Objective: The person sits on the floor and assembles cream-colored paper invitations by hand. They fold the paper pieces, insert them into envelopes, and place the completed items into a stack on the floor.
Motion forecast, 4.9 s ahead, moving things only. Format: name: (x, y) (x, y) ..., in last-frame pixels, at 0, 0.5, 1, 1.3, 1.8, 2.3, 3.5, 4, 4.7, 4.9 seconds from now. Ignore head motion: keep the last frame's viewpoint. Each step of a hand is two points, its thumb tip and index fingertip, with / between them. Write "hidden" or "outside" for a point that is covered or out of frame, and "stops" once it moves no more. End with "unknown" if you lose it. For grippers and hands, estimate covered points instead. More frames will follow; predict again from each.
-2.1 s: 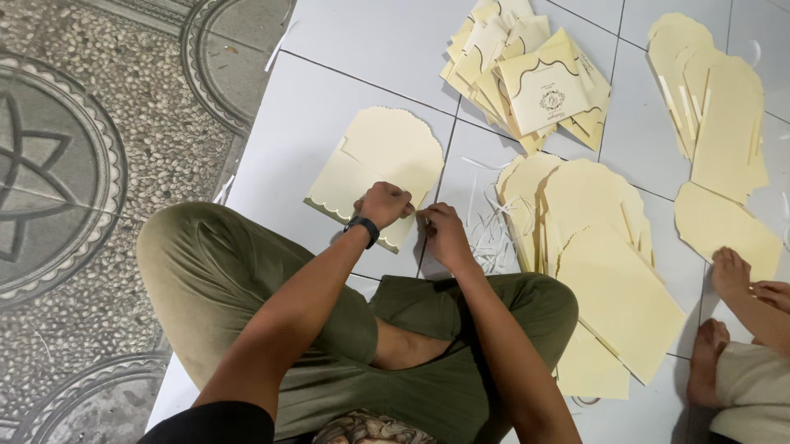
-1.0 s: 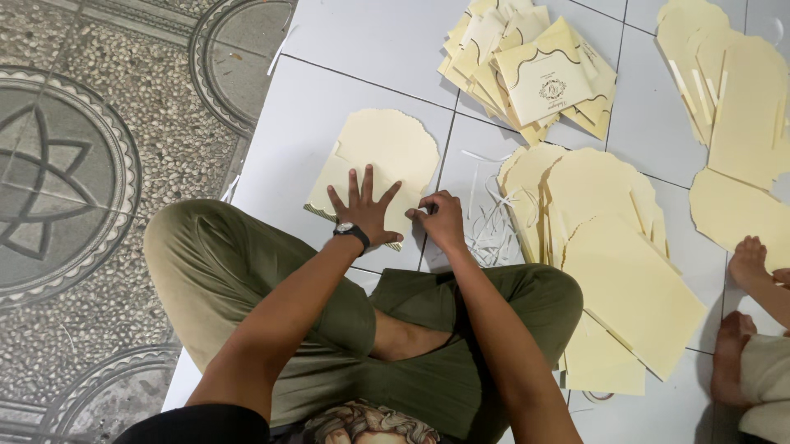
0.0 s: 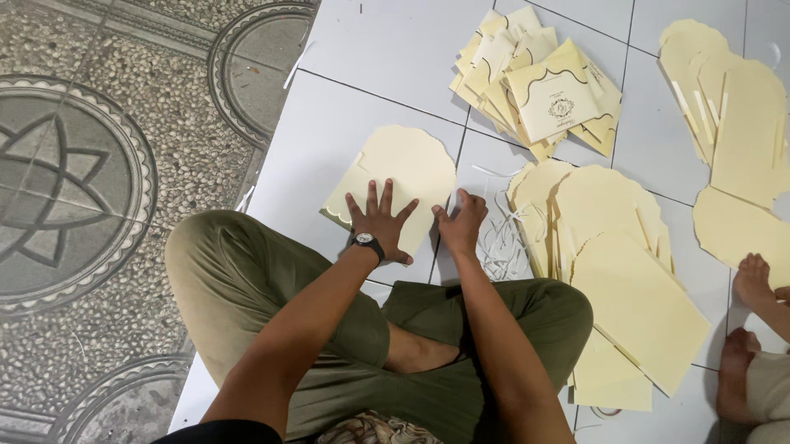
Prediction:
cream invitation envelope with gold trim: (391, 189) (401, 197) (383, 200) (379, 201) (381, 203) (381, 219) (445, 187) (585, 77) (575, 134) (575, 134)
cream invitation envelope with scalloped flap: (638, 311) (638, 311) (638, 311) (638, 311) (638, 311) (638, 311) (638, 311) (638, 311) (638, 311) (627, 298)
left hand: (410, 265)/(415, 201) (407, 242)/(415, 195) (408, 240)/(394, 174) (364, 189)/(378, 164) (408, 195)/(409, 167) (376, 206)/(404, 166) (408, 174)/(402, 166) (395, 224)/(382, 159) stops
right hand: (436, 206)/(459, 193) (440, 208)/(466, 191) (421, 231)/(421, 187) (402, 241)/(395, 200) (380, 249)/(405, 217) (405, 240)/(410, 234) (471, 211)/(511, 205) (606, 99)/(629, 118) (627, 268)/(629, 266) (642, 276)/(654, 252)

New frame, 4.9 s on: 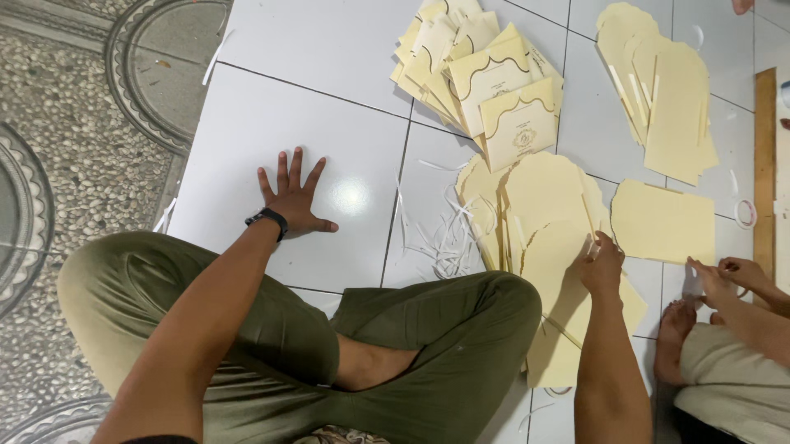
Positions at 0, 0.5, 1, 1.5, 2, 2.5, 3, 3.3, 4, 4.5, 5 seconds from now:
cream invitation envelope with scalloped flap: (574, 286) (570, 299) (675, 139) (351, 158) (317, 148) (317, 184) (319, 193) (325, 190) (328, 158) stops
left hand: (341, 232)/(321, 160) (334, 235)/(318, 162) (342, 190)/(333, 150) (309, 141)/(313, 124) (300, 142)/(301, 137) (287, 161)/(276, 154) (272, 222)/(284, 194) (278, 250)/(295, 207) (299, 189)/(281, 192) (302, 206)/(283, 151) (295, 207)/(297, 174)
right hand: (589, 258)/(598, 235) (634, 264)/(622, 252) (783, 177)/outside (480, 124)/(485, 114) (414, 102)/(419, 92) (386, 214)/(389, 193) (385, 225)/(379, 211) (388, 224)/(380, 208) (375, 200)/(389, 188) (372, 200)/(388, 187) (367, 210)/(389, 187)

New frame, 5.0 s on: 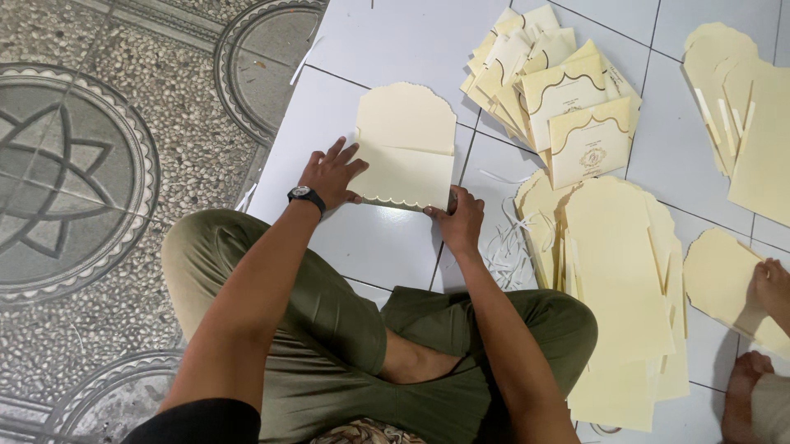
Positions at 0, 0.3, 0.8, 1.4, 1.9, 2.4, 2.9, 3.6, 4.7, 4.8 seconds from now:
cream invitation envelope with scalloped flap: (404, 148) (403, 149) (403, 151) (403, 150) (402, 149) (399, 150) (363, 178) (360, 188) (370, 204) (370, 204)
left hand: (358, 200)/(364, 169) (358, 201)/(369, 161) (358, 201)/(369, 159) (354, 202)/(372, 158) (351, 205)/(380, 178) (352, 210)/(388, 206) (359, 232)/(392, 201) (387, 220)/(387, 219) (396, 224)/(400, 224) (396, 225)/(399, 227)
right hand: (427, 210)/(450, 190) (428, 211)/(451, 182) (434, 202)/(450, 179) (432, 214)/(460, 149) (429, 215)/(436, 169) (440, 215)/(420, 202) (383, 264)/(395, 218) (407, 235)/(400, 223) (409, 224)/(407, 219) (411, 226)/(408, 219)

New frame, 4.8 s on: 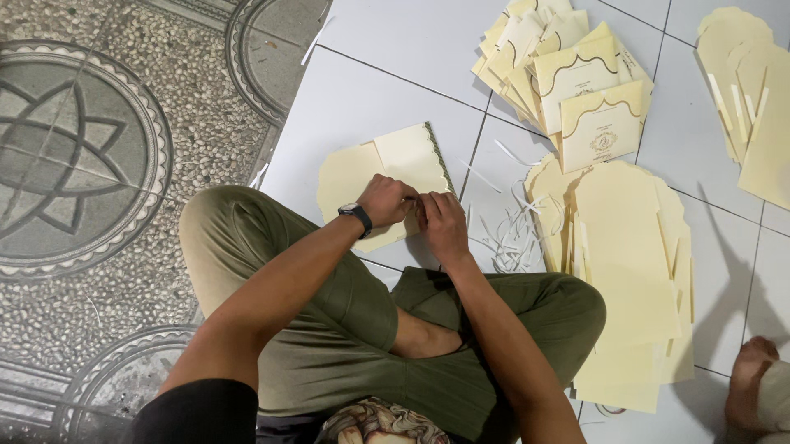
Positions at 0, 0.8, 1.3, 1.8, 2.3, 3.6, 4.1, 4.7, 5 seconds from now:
white tape backing strip: hidden hidden hidden (471, 203) (537, 203) hidden hidden hidden hidden
left hand: (409, 203)/(412, 205) (409, 202)/(413, 205) (412, 204)/(415, 207) (412, 191)/(408, 194) (412, 193)/(408, 194) (409, 196)/(413, 191) (409, 201)/(418, 195) (405, 212)/(419, 202) (416, 211)/(434, 192)
right hand: (424, 203)/(422, 196) (423, 204)/(420, 198) (423, 203)/(423, 199) (488, 201)/(483, 205) (539, 209)/(558, 198) (454, 204)/(445, 182) (418, 208)/(443, 180) (406, 219)/(444, 179) (404, 218)/(444, 180)

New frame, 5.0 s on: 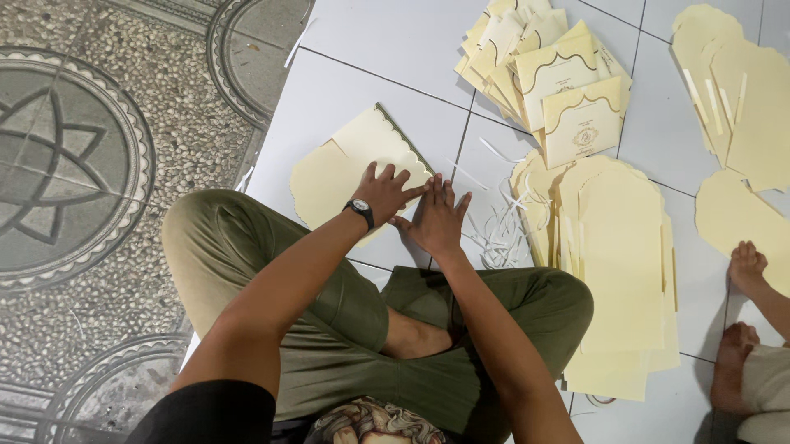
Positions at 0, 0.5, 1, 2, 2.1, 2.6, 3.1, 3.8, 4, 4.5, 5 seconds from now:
cream invitation envelope with scalloped flap: (359, 171) (357, 176) (377, 167) (371, 181) stops
left hand: (403, 211)/(420, 192) (395, 207)/(407, 191) (381, 215)/(408, 200) (406, 198)/(409, 199) (407, 200)/(408, 200) (405, 203)/(408, 203) (410, 203)/(406, 202) (408, 202)/(406, 202) (408, 203)/(406, 204) (408, 204)/(405, 204) (408, 195)/(406, 196)
right hand: (391, 218)/(430, 179) (405, 224)/(425, 196) (425, 207)/(437, 187) (411, 202)/(419, 185) (411, 203)/(420, 184) (412, 205)/(413, 188) (420, 208)/(428, 186) (416, 208)/(428, 176) (415, 207)/(426, 175) (420, 206)/(424, 190) (436, 207)/(431, 198)

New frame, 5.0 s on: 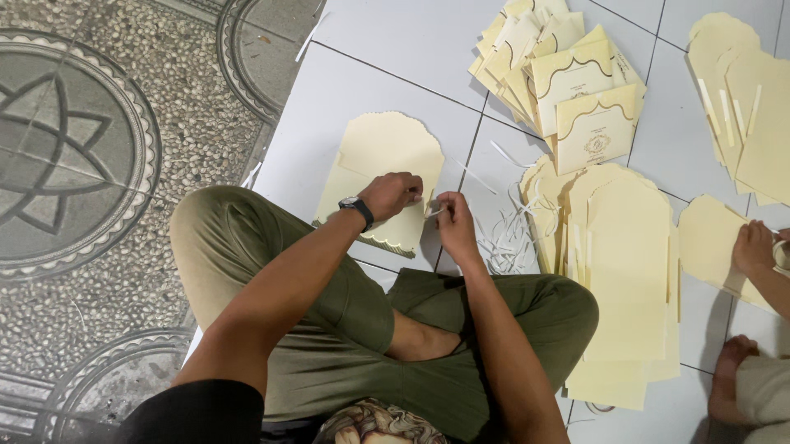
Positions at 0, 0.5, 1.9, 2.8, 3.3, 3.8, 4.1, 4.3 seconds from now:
white tape backing strip: (436, 211) (532, 206) hidden hidden hidden hidden hidden hidden
left hand: (418, 196)/(416, 197) (415, 185)/(415, 185) (416, 234)/(424, 185) (429, 240)/(430, 192) (428, 242)/(436, 202) (427, 241)/(438, 203) (427, 240)/(438, 201) (426, 239)/(432, 196)
right hand: (446, 209)/(440, 200) (533, 219)/(518, 221) (434, 232)/(431, 191) (424, 238)/(435, 183) (436, 208)/(433, 181) (428, 224)/(432, 181) (427, 224)/(432, 181) (428, 232)/(433, 183)

